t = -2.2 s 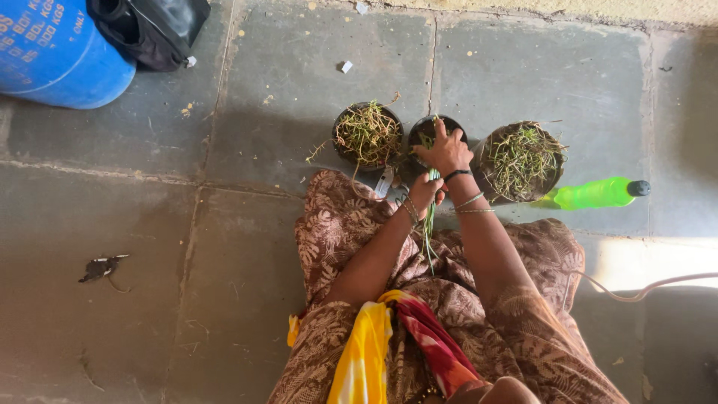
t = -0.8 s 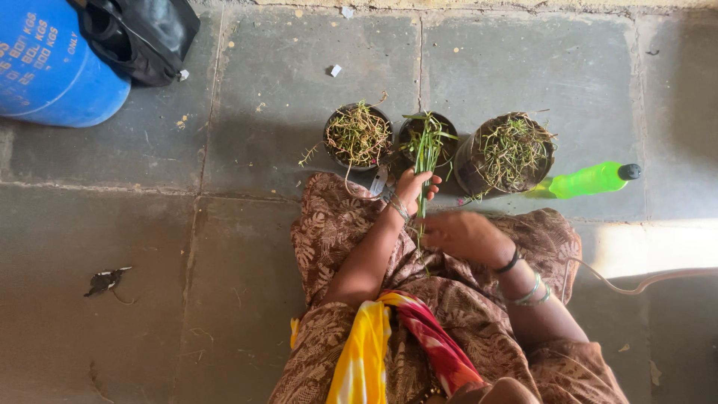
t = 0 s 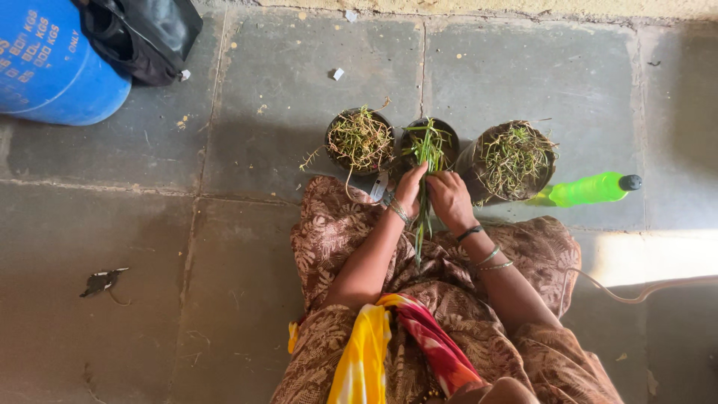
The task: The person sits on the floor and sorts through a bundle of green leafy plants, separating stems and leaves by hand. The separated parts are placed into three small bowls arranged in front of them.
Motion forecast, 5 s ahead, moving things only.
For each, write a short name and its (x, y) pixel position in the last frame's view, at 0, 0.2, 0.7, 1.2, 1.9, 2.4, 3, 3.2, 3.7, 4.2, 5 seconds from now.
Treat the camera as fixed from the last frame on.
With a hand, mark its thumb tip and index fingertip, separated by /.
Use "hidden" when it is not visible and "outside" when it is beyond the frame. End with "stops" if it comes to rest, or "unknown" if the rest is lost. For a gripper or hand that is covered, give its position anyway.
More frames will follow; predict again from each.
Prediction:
left hand: (423, 163)/(430, 168) (428, 175)/(429, 175) (430, 178)/(430, 178) (413, 159)/(434, 169) (432, 172)/(439, 169) (435, 176)/(441, 170) (427, 161)/(438, 170) (431, 165)/(438, 169) stops
right hand: (433, 185)/(430, 177) (429, 212)/(422, 200) (443, 129)/(434, 120) (440, 166)/(434, 158) (433, 211)/(426, 204) (434, 131)/(436, 128) (438, 168)/(435, 152) (434, 188)/(427, 175) (454, 141)/(452, 136) (448, 146)/(450, 141) (437, 185)/(433, 181)

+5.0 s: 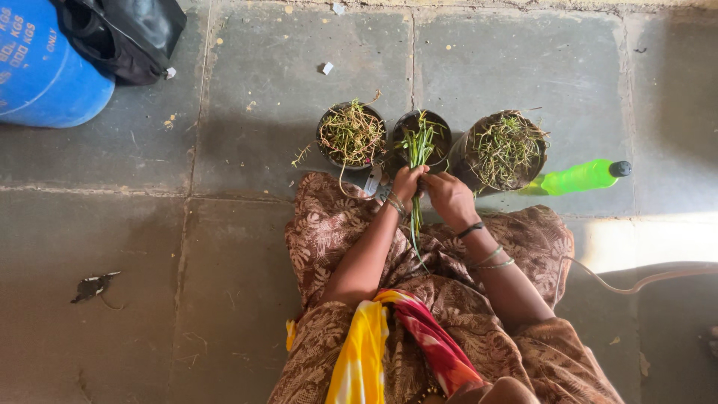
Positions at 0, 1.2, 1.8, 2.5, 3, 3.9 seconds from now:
left hand: (422, 168)/(427, 171) (408, 154)/(422, 159) (419, 171)/(420, 171) (417, 161)/(425, 173) (421, 168)/(428, 169) (406, 158)/(427, 173)
right hand: (429, 182)/(425, 179) (418, 176)/(414, 156) (433, 199)/(424, 186) (425, 186)/(420, 177) (451, 162)/(451, 145) (426, 153)/(428, 146)

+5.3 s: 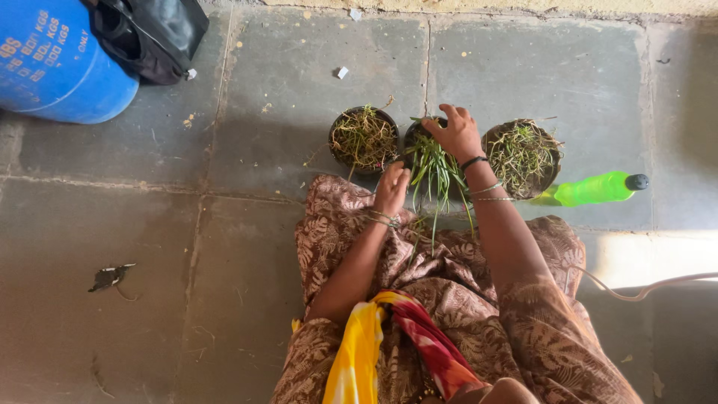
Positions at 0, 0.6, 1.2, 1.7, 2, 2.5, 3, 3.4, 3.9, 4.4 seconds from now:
bunch of long green leaves: (433, 168) (432, 154) (429, 165) (430, 163) (431, 168) (429, 165) (424, 163) (436, 159) (425, 169) (422, 167)
left hand: (406, 170)/(402, 162) (435, 196)/(436, 192) (424, 182)/(430, 186) (435, 182)/(434, 183) (436, 184)/(435, 182) (427, 178)/(432, 184) (426, 198)/(431, 198) (434, 214)/(427, 216) (397, 183)/(393, 175) (399, 160)/(401, 161)
right hand: (426, 123)/(442, 106) (435, 168)/(438, 144) (430, 222)/(423, 206) (452, 178)/(448, 169) (439, 141)/(439, 123) (434, 201)/(428, 187) (451, 187)/(439, 186) (431, 164)/(419, 169) (424, 258)/(424, 254) (427, 139)/(447, 117)

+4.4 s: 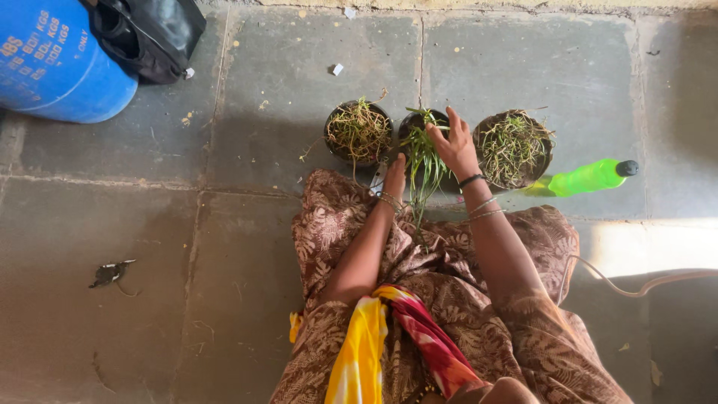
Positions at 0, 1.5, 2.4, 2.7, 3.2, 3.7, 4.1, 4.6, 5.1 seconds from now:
bunch of long green leaves: (424, 160) (427, 152) (432, 149) (432, 152) (424, 148) (426, 154) (427, 167) (429, 143) (427, 154)
left hand: (401, 153)/(403, 155) (430, 175)/(435, 175) (422, 204)/(412, 208) (395, 167)/(394, 167) (425, 169)/(430, 170) (431, 173)/(435, 171) (436, 181)/(436, 173) (413, 158)/(423, 165) (430, 177)/(430, 174)
right hand: (429, 131)/(448, 110) (426, 214)/(429, 194) (424, 152)/(419, 158) (431, 168)/(422, 173) (413, 209)/(415, 213) (422, 116)/(441, 92) (413, 154)/(424, 124) (431, 169)/(427, 155) (423, 240)/(414, 224)

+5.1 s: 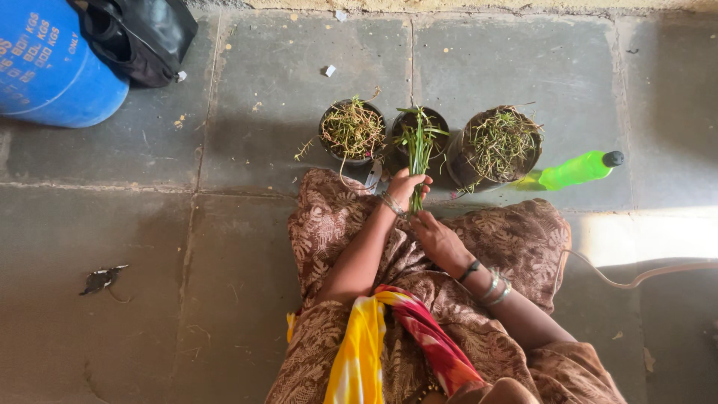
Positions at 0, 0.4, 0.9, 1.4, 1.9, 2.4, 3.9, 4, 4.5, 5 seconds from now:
left hand: (423, 174)/(423, 172) (421, 177)/(420, 174) (426, 181)/(427, 173) (411, 162)/(418, 166) (418, 175)/(419, 177) (430, 178)/(429, 182) (417, 172)/(419, 171) (418, 172)/(419, 171) (421, 176)/(422, 175) (406, 164)/(416, 164)
right hand: (420, 235)/(410, 220) (422, 137)/(439, 110) (412, 152)/(425, 118) (416, 195)/(412, 175) (423, 211)/(419, 193) (394, 137)/(408, 113) (420, 246)/(405, 235) (422, 219)/(413, 209) (395, 146)/(411, 115) (417, 158)/(416, 144)

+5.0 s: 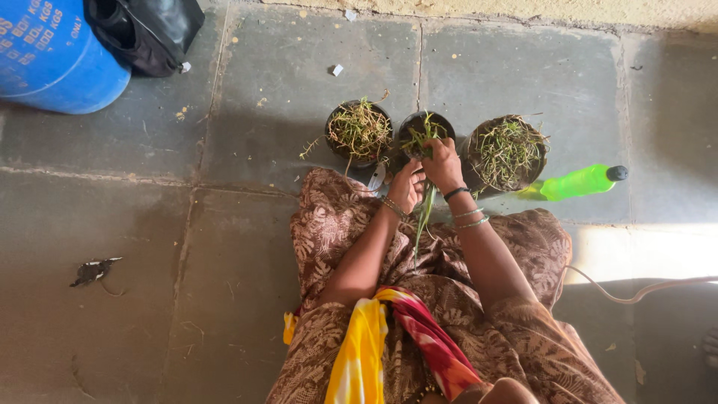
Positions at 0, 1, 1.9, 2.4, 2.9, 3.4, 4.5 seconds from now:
left hand: (416, 164)/(425, 164) (422, 182)/(428, 177) (423, 180)/(427, 178) (411, 181)/(409, 185) (388, 148)/(395, 157) (407, 144)/(418, 157) (427, 174)/(430, 174)
right hand: (427, 158)/(427, 144) (446, 173)/(435, 177) (415, 214)/(415, 223) (454, 198)/(447, 190) (446, 145)/(451, 132) (415, 150)/(427, 133) (428, 122)/(429, 114)

